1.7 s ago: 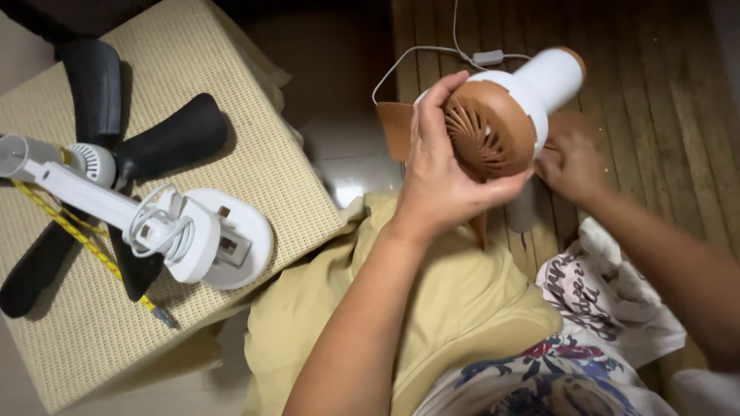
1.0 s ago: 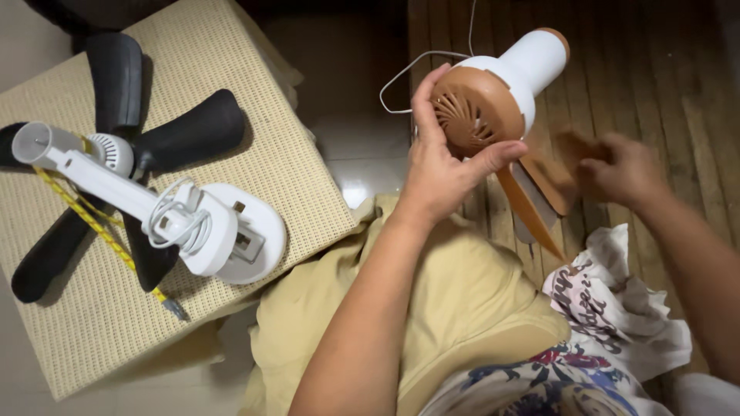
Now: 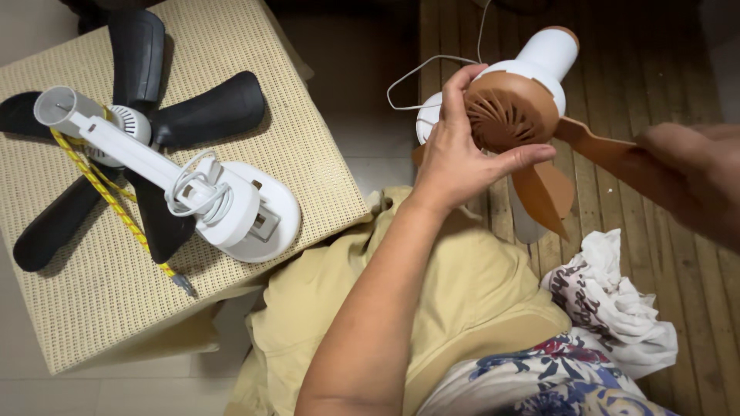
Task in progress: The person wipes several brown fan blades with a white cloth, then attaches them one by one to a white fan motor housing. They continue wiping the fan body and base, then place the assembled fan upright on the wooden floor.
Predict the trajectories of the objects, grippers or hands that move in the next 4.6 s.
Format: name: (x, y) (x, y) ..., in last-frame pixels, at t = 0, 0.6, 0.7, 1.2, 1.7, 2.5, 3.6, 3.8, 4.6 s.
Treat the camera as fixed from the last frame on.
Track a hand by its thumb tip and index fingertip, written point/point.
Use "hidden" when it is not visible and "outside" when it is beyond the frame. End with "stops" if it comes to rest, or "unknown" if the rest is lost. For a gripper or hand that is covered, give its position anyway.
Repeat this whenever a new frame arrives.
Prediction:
white fan with brown hub: (519, 102) (521, 106) (517, 109) (512, 106) (514, 77) (504, 96) (513, 96) (515, 96) (521, 97)
brown fan blade: (619, 158) (616, 153) (613, 150) (586, 152) (545, 180) (499, 198) (523, 206) (525, 207) (540, 204)
brown fan blade: (557, 188) (557, 188) (557, 188) (557, 188) (546, 175) (534, 162) (636, 194) (622, 163) (605, 146)
left hand: (548, 156)/(474, 64) (545, 158)/(483, 67) (543, 156)/(483, 69) (539, 159)/(474, 67) (556, 137)/(447, 54) (543, 139)/(458, 64) (533, 131)/(470, 52) (538, 133)/(473, 52) (557, 129)/(477, 59)
right hand: (620, 163)/(633, 154) (618, 157)/(633, 150) (620, 154)/(632, 145) (613, 164)/(614, 149) (546, 181)/(549, 158) (528, 183)/(559, 163) (640, 167)/(635, 150) (629, 173)/(627, 153) (629, 157)/(619, 148)

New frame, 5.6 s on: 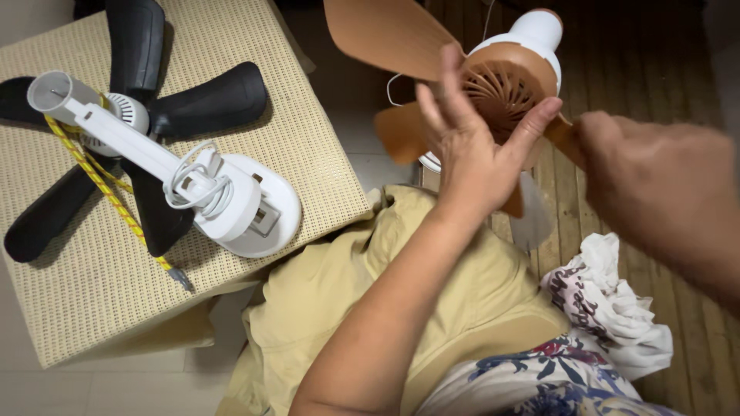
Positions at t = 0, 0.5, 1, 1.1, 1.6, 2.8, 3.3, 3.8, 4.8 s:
white fan with brown hub: (515, 83) (519, 80) (528, 84) (529, 88) (525, 86) (530, 92) (530, 95) (531, 102) (528, 101)
brown fan blade: (512, 201) (420, 129) (432, 111) (435, 115) hidden (424, 152) (419, 149) (417, 146) (429, 147)
brown fan blade: (565, 139) (514, 183) (538, 179) (542, 181) (544, 196) (540, 201) (531, 204) (521, 208) (548, 203)
brown fan blade: hidden hidden hidden hidden (595, 133) (630, 163) (627, 170) (611, 178) (655, 46)
left hand: (555, 116)/(440, 58) (558, 124)/(446, 59) (556, 135)/(474, 60) (559, 138)/(474, 62) (553, 133)/(465, 59) (561, 138)/(482, 53) (561, 145)/(481, 57) (562, 146)/(486, 60) (556, 145)/(482, 72)
right hand: (591, 150)/(599, 152) (511, 186)/(515, 169) (504, 150)/(532, 114) (498, 156)/(523, 122) (599, 142)/(609, 124) (635, 171)/(623, 139) (624, 174)/(614, 141) (596, 184)/(601, 155) (539, 173)/(542, 166)

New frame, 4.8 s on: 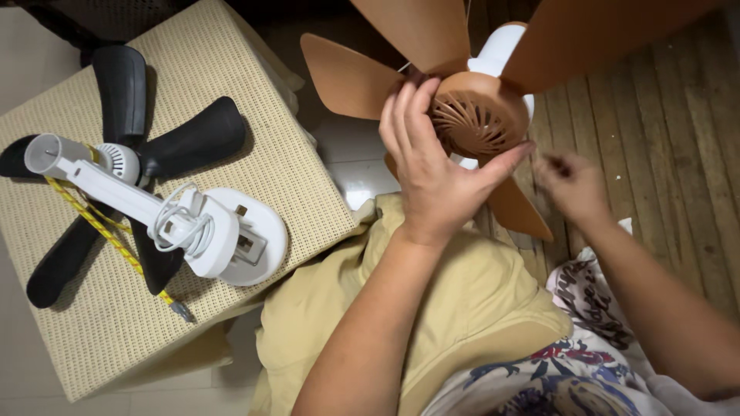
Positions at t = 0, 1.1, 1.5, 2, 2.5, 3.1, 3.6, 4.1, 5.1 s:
white fan with brown hub: (484, 107) (480, 113) (479, 113) (480, 113) (482, 114) (494, 121) (496, 107) (489, 81) (437, 148)
brown fan blade: (391, 165) (385, 170) (383, 172) (382, 170) (381, 167) hidden hidden (421, 149) (401, 180)
brown fan blade: (518, 210) (513, 224) (504, 223) (503, 225) (494, 232) (528, 219) (520, 208) (516, 166) (498, 211)
brown fan blade: (601, 37) (570, 32) (589, 34) (576, 37) (614, 48) (623, 46) (612, 38) (588, 11) (545, 52)
gray fan blade: hidden (576, 172) (568, 165) (571, 161) (567, 179) (653, 198) (587, 161) (582, 115) (612, 192)
left hand: (522, 147)/(430, 86) (524, 160)/(449, 68) (524, 160)/(454, 72) (519, 156)/(455, 71) (542, 167)/(437, 79) (529, 174)/(423, 85) (533, 160)/(432, 70) (542, 221)/(511, 195) (471, 139)/(441, 117)
right hand: (538, 165)/(542, 155) (613, 181)/(601, 162) (613, 168)/(599, 151) (603, 146)/(586, 140) (606, 198)/(594, 169) (634, 217)/(643, 199) (621, 156)/(617, 150) (612, 107)/(627, 113) (585, 264)/(607, 219)

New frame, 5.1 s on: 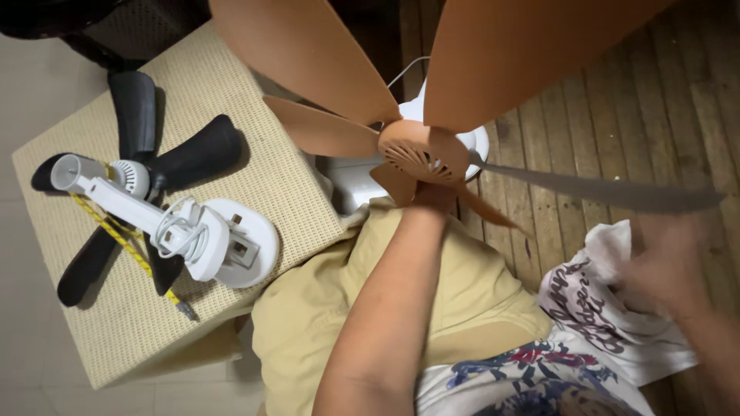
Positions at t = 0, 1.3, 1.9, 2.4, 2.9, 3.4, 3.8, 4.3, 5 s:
white fan with brown hub: (430, 150) (491, 146) (505, 148) (506, 57) (515, 45) (520, 76) (524, 87) (515, 84) (501, 88)
brown fan blade: (395, 183) (410, 172) (411, 175) (434, 143) (530, 106) (469, 108) (489, 112) (489, 111) (465, 113)
brown fan blade: (491, 211) (493, 226) (503, 220) (582, 134) (643, 52) (605, 50) (613, 72) (600, 89) (580, 88)
brown fan blade: (532, 52) (646, 105) (663, 116) (620, 83) (576, 49) (531, 15) (536, 31) (526, 37) (519, 36)
gray fan blade: (601, 191) (631, 243) (639, 219) (660, 18) (617, 16) (581, 15) (613, 29) (591, 51) (582, 45)
white cloth with printed lettering: (607, 300) (519, 202) (533, 190) (529, 192) (546, 209) (565, 181) (564, 170) (516, 158) (508, 148)
left hand: (462, 141)/(433, 120) (481, 158)/(466, 139) (485, 151)/(471, 135) (517, 104)/(500, 93) (513, 145)/(504, 133) (558, 163)/(529, 151) (568, 184)/(537, 165) (538, 206)/(540, 201) (532, 206)/(533, 193)
right hand: (578, 264)/(600, 218) (499, 172)/(503, 167) (502, 170)/(502, 163) (525, 155)/(520, 147) (522, 163)/(522, 159) (534, 163)/(535, 172) (557, 184)/(553, 174) (530, 180)/(525, 163) (523, 179)/(518, 164)

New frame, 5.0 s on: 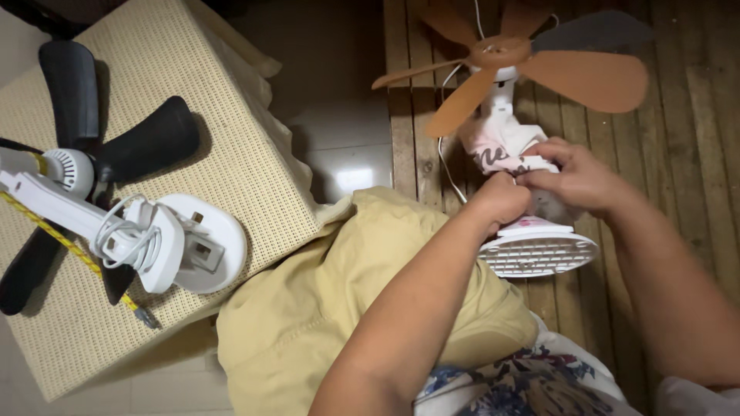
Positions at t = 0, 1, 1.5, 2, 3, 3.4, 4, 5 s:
white fan with brown hub: (502, 76) (510, 74) (491, 75) (496, 79) (496, 54) (445, 51) (507, 91) (555, 28)
brown fan blade: (461, 103) (475, 99) (437, 112) (414, 113) hidden hidden hidden (480, 93)
brown fan blade: (587, 80) (592, 95) (561, 62) (503, 34) hidden hidden hidden (581, 101)
gray fan blade: (593, 31) (593, 51) (581, 18) hidden hidden hidden hidden hidden
white cloth with printed lettering: (506, 147) (521, 157) (497, 109) (589, 126) (497, 101) (609, 205) (622, 196) (622, 196)
left hand: (528, 206)/(530, 190) (538, 188)/(531, 187) (534, 186)/(517, 167) (526, 179)/(528, 167) (524, 169)/(526, 148) (523, 149)/(507, 125) (492, 142)/(491, 93) (474, 131)/(414, 109)
right hand: (520, 178)/(516, 160) (550, 191)/(540, 178) (505, 118)/(500, 121) (627, 104)/(605, 99) (525, 118)/(532, 99) (573, 174)/(587, 142) (500, 119)/(507, 98) (525, 47)/(539, 39)

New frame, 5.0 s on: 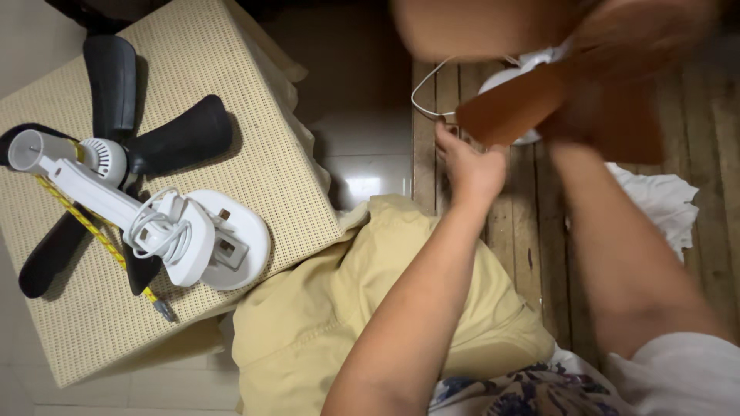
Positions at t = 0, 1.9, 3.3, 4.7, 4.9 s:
white fan with brown hub: (590, 46) (641, 17) stops
brown fan blade: (511, 106) (536, 61) (536, 61) hidden hidden
left hand: (498, 143)/(438, 118) (525, 115)/(485, 42) (502, 176)/(511, 133) (509, 182)/(515, 134) (502, 180)/(510, 130)
right hand: (555, 63)/(568, 55) (582, 189)/(607, 166) (591, 51)/(606, 38) (606, 188)/(637, 162) (591, 206)/(606, 189)

